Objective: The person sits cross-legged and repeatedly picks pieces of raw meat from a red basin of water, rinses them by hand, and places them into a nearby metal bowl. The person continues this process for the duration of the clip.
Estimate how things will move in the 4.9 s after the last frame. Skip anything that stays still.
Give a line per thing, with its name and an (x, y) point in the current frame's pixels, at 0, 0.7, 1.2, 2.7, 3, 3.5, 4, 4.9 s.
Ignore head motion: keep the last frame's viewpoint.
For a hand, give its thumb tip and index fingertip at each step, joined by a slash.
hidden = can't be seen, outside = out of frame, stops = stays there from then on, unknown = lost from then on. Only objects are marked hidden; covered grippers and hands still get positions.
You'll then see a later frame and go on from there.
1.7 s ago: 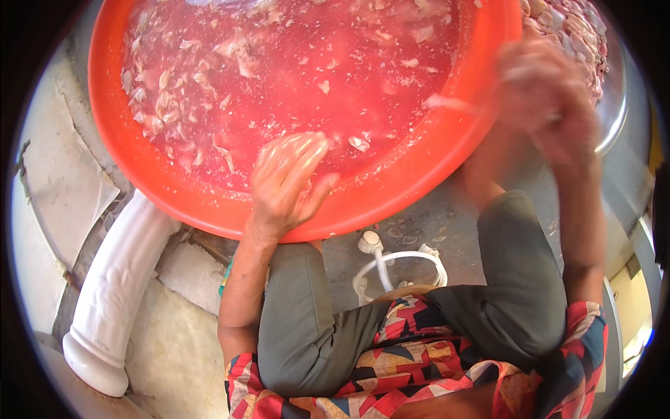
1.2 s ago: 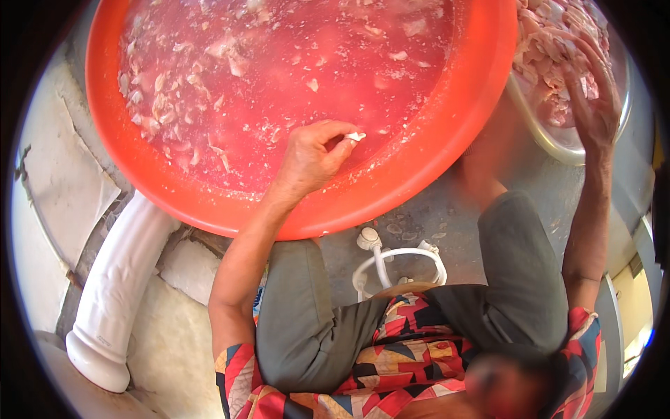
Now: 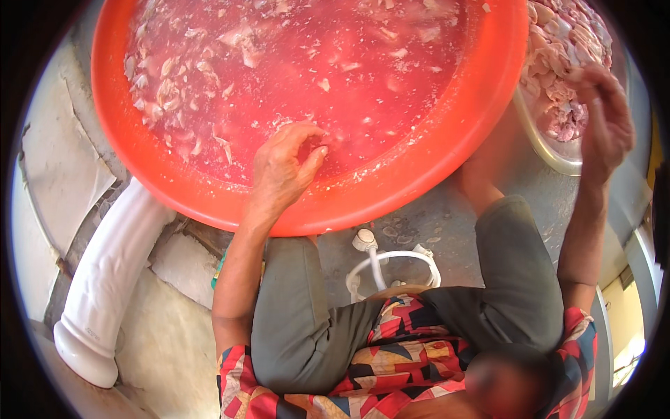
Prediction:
pink meat piece with white skin: hidden (350, 142) (353, 157) (362, 148) (361, 148) (403, 116) hidden hidden
left hand: (320, 148)/(319, 132) (332, 140)/(349, 118) (339, 140)/(354, 112) (330, 147)/(341, 151) (318, 141)/(337, 144) (334, 123)/(345, 116) (378, 146)/(377, 138) (369, 149)/(363, 146)
right hand: (585, 84)/(583, 65) (454, 122)/(439, 96) (385, 158)/(369, 141) (373, 125)/(377, 132) (375, 122)/(374, 130) (421, 120)/(421, 123) (629, 116)/(625, 108) (574, 99)/(587, 90)

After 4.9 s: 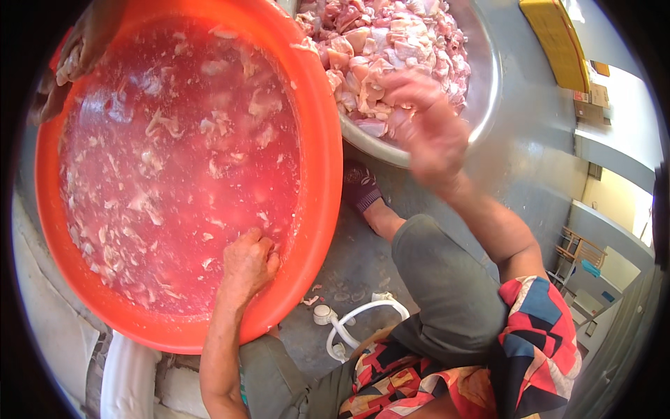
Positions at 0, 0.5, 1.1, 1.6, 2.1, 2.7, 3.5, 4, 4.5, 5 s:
rounded pale meat chunk: hidden hidden (250, 254) (255, 248) (271, 232) hidden hidden hidden hidden hidden
small white meat chunk: hidden hidden hidden hidden hidden (241, 281) (322, 165) hidden hidden hidden
pale strip of meat: hidden hidden hidden hidden hidden hidden hidden (171, 276) (239, 285) (229, 280)
left hand: (272, 252)/(266, 251) (267, 256)/(264, 249) (231, 256)/(236, 252) (220, 248)/(240, 242) (221, 288)/(218, 278) (235, 283)/(238, 278) (173, 288)/(166, 284) (177, 278)/(178, 273) (236, 301)/(236, 289) (224, 302)/(219, 287)
right hand: (390, 113)/(395, 96) (284, 260)/(270, 252) (270, 263)/(244, 243) (259, 251)/(247, 242) (259, 220)/(256, 224) (436, 83)/(430, 54) (326, 164)/(310, 145) (349, 140)/(330, 113) (272, 275)/(253, 269) (250, 263)/(233, 260)

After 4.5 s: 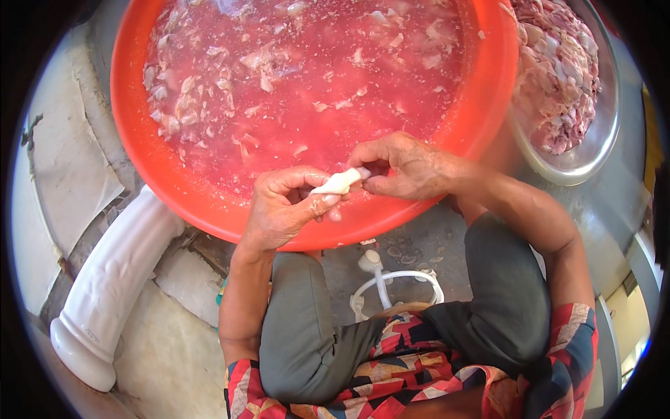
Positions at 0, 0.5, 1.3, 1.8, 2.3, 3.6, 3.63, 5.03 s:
pale strip of meat: (340, 182) (335, 171) (323, 159) (411, 130) hidden hidden hidden hidden
long ragged piece of fatty skin: hidden hidden hidden hidden (187, 90) (348, 151) (347, 151) (328, 181)
left hand: (334, 196)/(340, 184) (318, 191)/(317, 174) (285, 170)/(279, 163) (284, 153)/(282, 145) (203, 109)/(189, 99) (348, 172)/(349, 151) (347, 171)/(349, 151) (337, 192)/(338, 182)
right hand: (378, 190)/(358, 174) (370, 165)/(350, 153) (375, 149)/(370, 146) (437, 133)/(431, 127) (598, 112)/(597, 103) (364, 162)/(357, 148) (366, 161)/(358, 148) (355, 169)/(336, 150)

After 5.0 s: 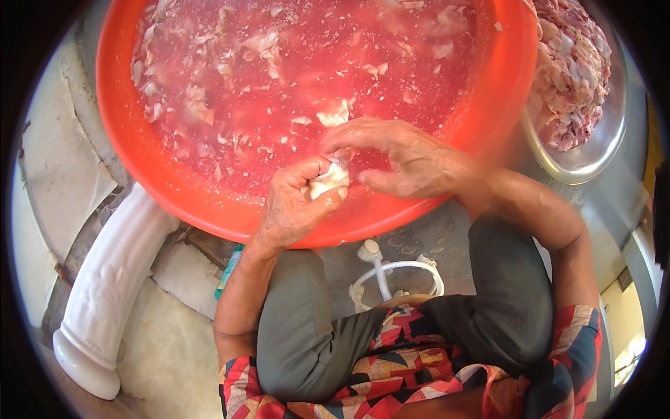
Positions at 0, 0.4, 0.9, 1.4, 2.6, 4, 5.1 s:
long ragged piece of fatty skin: (331, 178) (322, 176) (319, 171) (326, 161) (317, 167) (320, 181) (316, 179)
left hand: (341, 189)/(342, 179) (317, 184)/(315, 178) (300, 169)/(282, 178) (290, 161)/(284, 151) (282, 177)/(275, 174) (310, 192)/(302, 188) (307, 198)/(298, 196)
right hand: (361, 166)/(341, 145) (358, 181)/(351, 168) (368, 177)/(366, 171) (373, 168)/(368, 159) (381, 166)/(373, 159) (352, 183)/(342, 174) (386, 227)/(389, 225)

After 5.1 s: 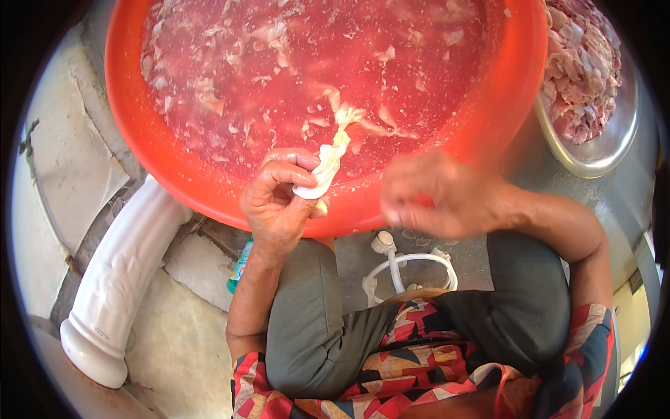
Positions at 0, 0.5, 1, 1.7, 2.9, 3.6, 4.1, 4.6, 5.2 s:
long ragged piece of fatty skin: (327, 166) (327, 163) (344, 162) (367, 125) (349, 156) (322, 139) (324, 133) (320, 134) (345, 147)
left hand: (317, 185)/(308, 183) (319, 179)/(308, 170) (343, 181)/(323, 144) (359, 189)/(352, 169) (278, 120)/(290, 138) (257, 129)/(288, 113) (291, 139)/(298, 114) (298, 145)/(286, 103) (339, 168)/(334, 114)
right hand: (397, 214)/(400, 212) (434, 238)/(413, 230) (370, 204)/(360, 193) (371, 148)/(361, 146) (397, 184)/(385, 182) (412, 167)/(377, 152) (416, 163)/(383, 135) (418, 162)/(385, 126) (383, 156)/(370, 143)

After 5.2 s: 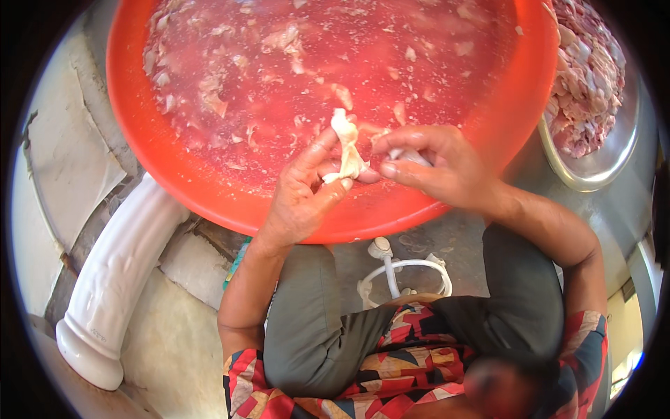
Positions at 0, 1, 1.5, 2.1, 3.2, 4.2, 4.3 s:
long ragged piece of fatty skin: (353, 157) (393, 144) (398, 138) (398, 133) (394, 146) (382, 165) (383, 164)
left hand: (346, 177)/(342, 123) (341, 177)/(351, 183) (347, 173)/(356, 173) (378, 170)/(380, 139) (368, 169)/(369, 172) (361, 191)/(352, 193) (363, 192)/(353, 194)
right hand: (390, 168)/(378, 154) (412, 131)/(400, 137) (419, 123)/(406, 138) (430, 102)/(398, 100) (428, 109)/(414, 99) (404, 131)/(402, 119) (403, 131)/(400, 121)

